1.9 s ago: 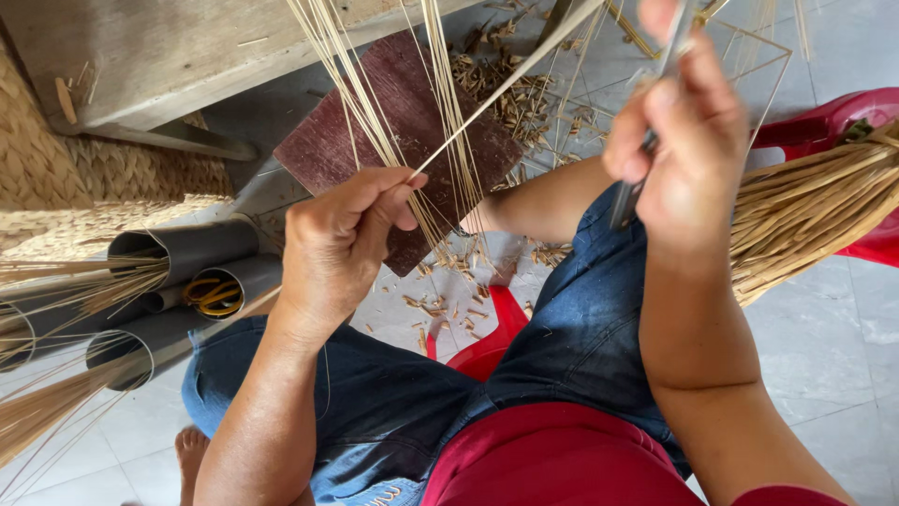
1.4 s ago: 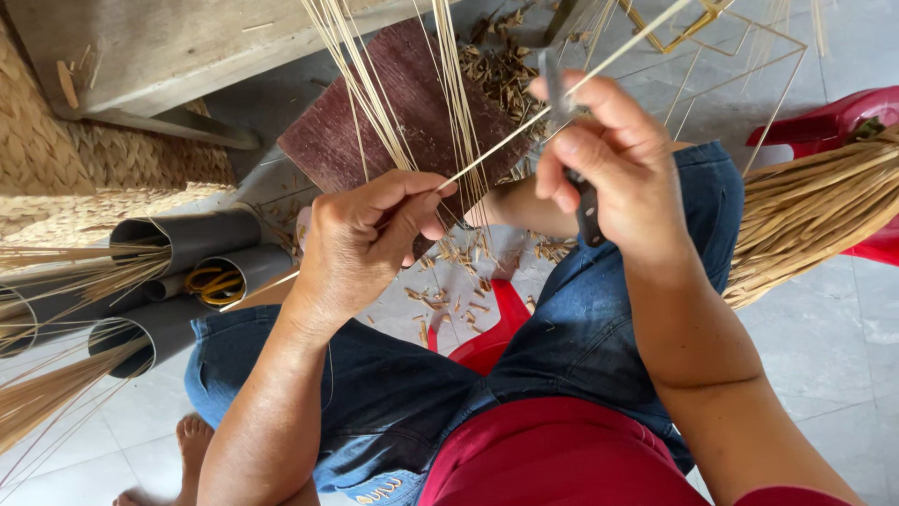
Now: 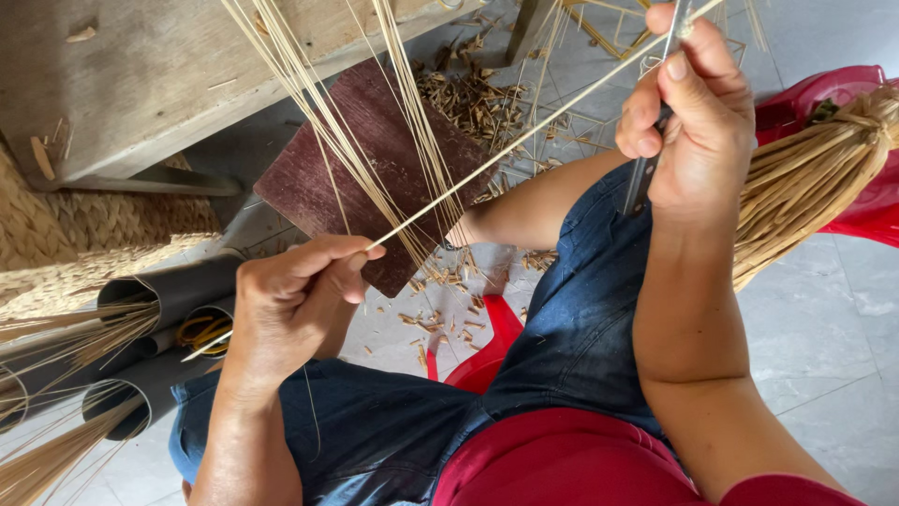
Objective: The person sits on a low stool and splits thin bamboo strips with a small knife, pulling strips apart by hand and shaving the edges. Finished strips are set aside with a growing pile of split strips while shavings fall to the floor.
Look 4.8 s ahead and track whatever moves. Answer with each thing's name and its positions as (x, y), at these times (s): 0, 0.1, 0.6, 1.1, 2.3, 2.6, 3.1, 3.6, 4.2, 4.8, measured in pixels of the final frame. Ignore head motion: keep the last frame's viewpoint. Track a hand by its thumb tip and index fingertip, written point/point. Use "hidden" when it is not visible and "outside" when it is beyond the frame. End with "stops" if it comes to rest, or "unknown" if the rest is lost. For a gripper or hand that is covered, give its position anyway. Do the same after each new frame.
small black-handled knife: (662, 98) (661, 102) (707, 95) (610, 119) (501, 211) (602, 123) (497, 228) (616, 124) (512, 203) (511, 198)
thin bamboo strip: (471, 176) (468, 183) (438, 161) (481, 144) (469, 196) (480, 218) (466, 212) (466, 227) (457, 215) (439, 208)
left hand: (356, 257)/(371, 244) (357, 259)/(373, 248) (337, 245)/(349, 232) (361, 257)/(371, 239) (450, 210)/(474, 211) (458, 225)/(481, 235) (445, 221)/(471, 233) (448, 234)/(471, 249) (443, 232)/(454, 232) (425, 226)/(438, 219)
right hand: (674, 55)/(653, 29) (682, 52)/(663, 26) (761, 35)/(746, 4) (613, 108)/(615, 54) (503, 208)/(480, 168) (579, 125)/(556, 96) (498, 218)/(466, 168) (591, 130)/(558, 114) (517, 186)/(486, 171) (498, 194)/(470, 150)

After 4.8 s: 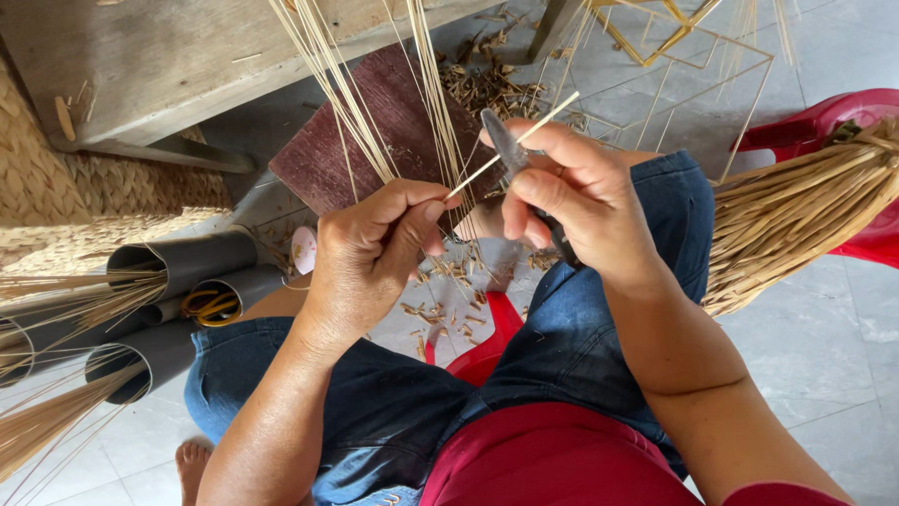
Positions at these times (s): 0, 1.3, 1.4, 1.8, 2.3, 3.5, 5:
small black-handled knife: (528, 187) (598, 133) (647, 113) (653, 115) (508, 201) (545, 153) (496, 189)
thin bamboo strip: (455, 191) (519, 130) (503, 136) (497, 141) (474, 173) (457, 163) (462, 166)
left hand: (440, 207)/(454, 202) (319, 154)/(328, 162) (221, 136)/(233, 146) (393, 201)/(400, 174) (421, 224)/(438, 216) (399, 208)/(414, 200) (410, 214)/(424, 216)
right hand: (515, 182)/(491, 136) (612, 118)/(591, 80) (663, 89)/(651, 42) (680, 87)/(670, 29) (504, 189)/(476, 155) (532, 137)/(512, 102) (498, 178)/(473, 150)

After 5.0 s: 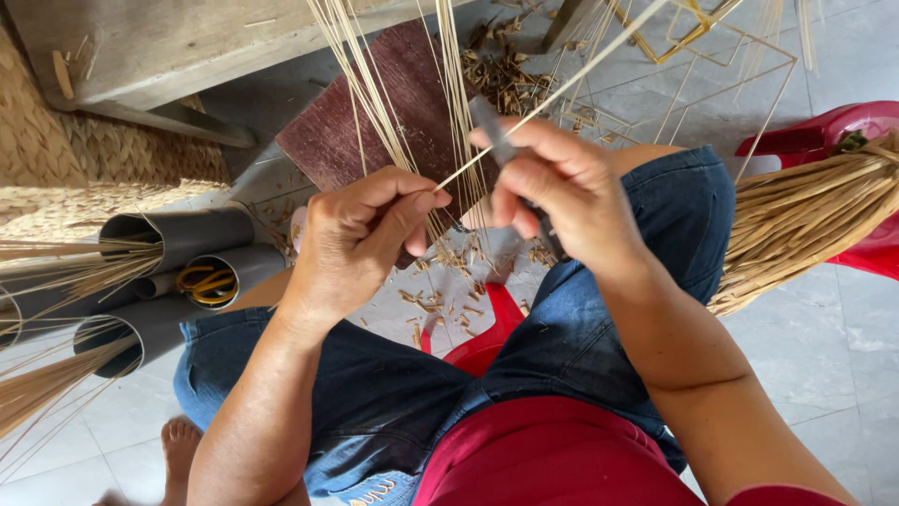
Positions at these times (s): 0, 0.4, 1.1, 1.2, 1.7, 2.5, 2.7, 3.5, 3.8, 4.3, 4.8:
small black-handled knife: (517, 177) (630, 122) (502, 185) (512, 180) (643, 101) (630, 95) (623, 99) (591, 110) (586, 108) (563, 117) (502, 161)
thin bamboo strip: (485, 150) (471, 131) (484, 148) (490, 143) (502, 142) (430, 56) hidden hidden hidden hidden hidden
thin bamboo strip: (354, 104) (354, 104) (354, 104) (354, 104) (354, 104) (354, 104) (354, 104) (348, 100) (329, 109) (276, 121) (487, 110)
left hand: (428, 197)/(441, 201) (421, 182)/(440, 181) (444, 192)/(445, 174) (442, 195)/(446, 179) (391, 219)/(400, 212) (433, 73)/(436, 60) (433, 83)/(429, 77) (364, 139)/(360, 141) (347, 126)/(352, 126) (305, 137)/(316, 128) (419, 219)/(426, 203)
right hand: (521, 166)/(497, 135) (612, 120)/(605, 45) (493, 173)/(472, 131) (503, 166)/(480, 130) (652, 67)/(633, 38) (638, 57)/(617, 34) (630, 64)/(606, 42) (588, 74)/(566, 54) (587, 71)/(562, 55) (555, 84)/(529, 65) (493, 153)/(474, 109)

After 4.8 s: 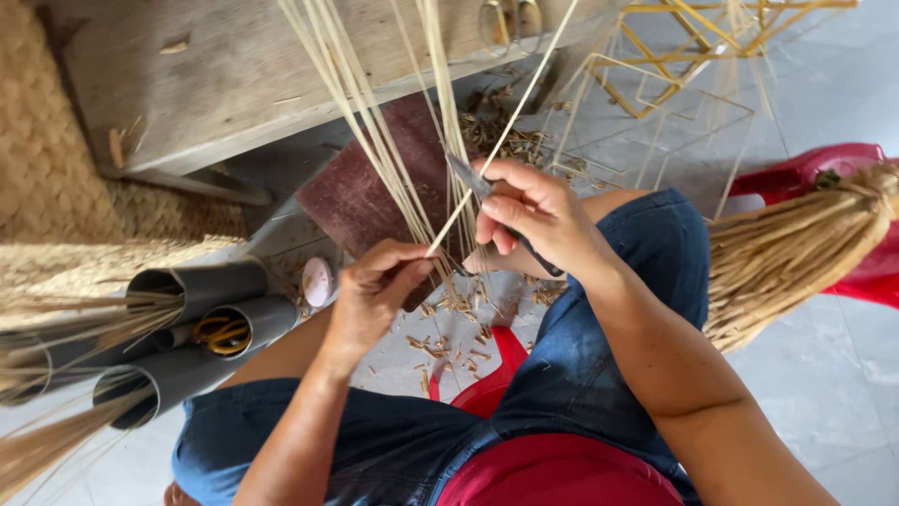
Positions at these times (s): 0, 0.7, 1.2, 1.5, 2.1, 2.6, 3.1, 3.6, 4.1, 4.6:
small black-handled knife: (499, 211) (584, 158) (713, 133) (474, 233) (550, 185) (519, 198) (602, 155) (519, 209) (556, 170) (499, 226)
thin bamboo strip: (482, 170) (521, 183) (374, 175) (437, 204) (498, 184) (458, 198) (451, 208) (476, 195) (455, 191) (455, 204)
left hand: (426, 265)/(432, 250) (368, 267)/(377, 256) (304, 257)/(309, 247) (410, 242)/(418, 230) (376, 252)/(385, 240) (422, 239)/(426, 227) (425, 260)/(434, 253) (437, 261)/(444, 256) (435, 254)/(446, 249) (439, 245)/(444, 237)
right hand: (491, 204)/(472, 168) (577, 144)/(564, 111) (727, 83)/(728, 52) (471, 229)/(451, 187) (542, 169)/(530, 132) (496, 190)/(479, 155) (586, 140)/(572, 103) (496, 204)/(475, 179) (537, 170)/(521, 131) (492, 215)/(470, 187)

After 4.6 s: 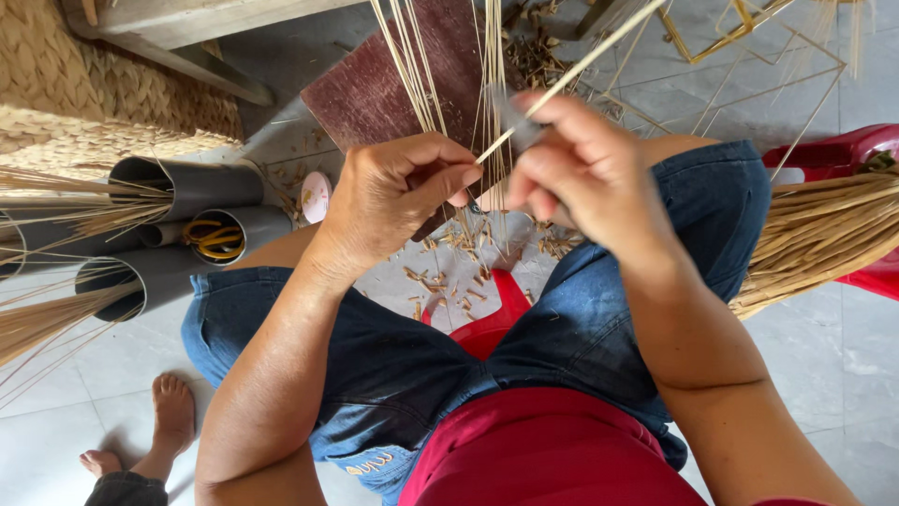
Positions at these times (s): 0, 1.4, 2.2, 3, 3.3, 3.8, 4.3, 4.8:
small black-handled knife: (541, 157) (638, 102) (504, 172) (522, 159) (572, 126) (612, 106) (566, 125) (541, 140)
thin bamboo strip: (548, 96) (568, 90) (541, 84) (546, 67) (565, 71) (552, 86) (521, 90) (489, 111)
left hand: (468, 171)/(475, 162) (461, 187)/(465, 175) (449, 174)/(445, 159) (439, 196)/(446, 197) (429, 202)/(440, 201) (409, 184)/(420, 182) (425, 161)/(439, 155) (428, 160)/(437, 145)
right hand: (535, 144)/(515, 105) (614, 90)/(601, 43) (501, 162)/(478, 121) (510, 144)/(489, 115) (556, 109)/(533, 81) (600, 85)/(581, 51) (558, 103)/(536, 68) (539, 115)/(519, 79)

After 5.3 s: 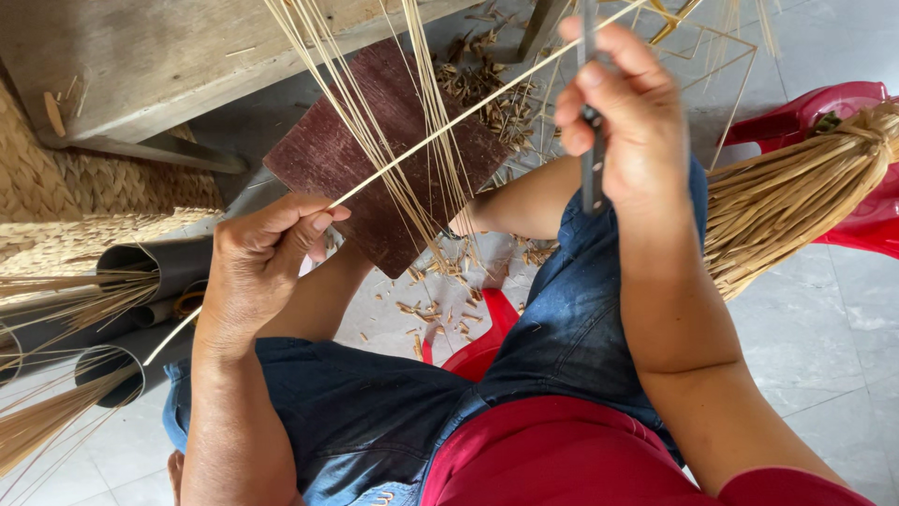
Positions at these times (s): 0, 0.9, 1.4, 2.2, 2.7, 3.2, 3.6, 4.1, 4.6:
small black-handled knife: (591, 101) (467, 184) (474, 178) (478, 184) (522, 163) (481, 189) (553, 115) (582, 118) (538, 122)
thin bamboo strip: (414, 149) (404, 144) (411, 154) (416, 154) (422, 157) (437, 171) (459, 148) (376, 137) (430, 155)
left hand: (331, 215)/(341, 210) (371, 194)/(394, 193) (380, 194)/(405, 198) (381, 195)/(410, 208) (381, 204)/(410, 217) (390, 218)/(418, 230) (363, 237)/(388, 247) (338, 204)/(365, 209) (375, 210)/(394, 204)
right hand: (591, 71)/(581, 37) (458, 185)/(455, 96) (474, 173)/(456, 116) (470, 185)/(472, 105) (526, 135)/(534, 78) (481, 180)/(463, 115) (549, 104)/(533, 66) (584, 92)/(577, 46) (519, 115)/(502, 83)

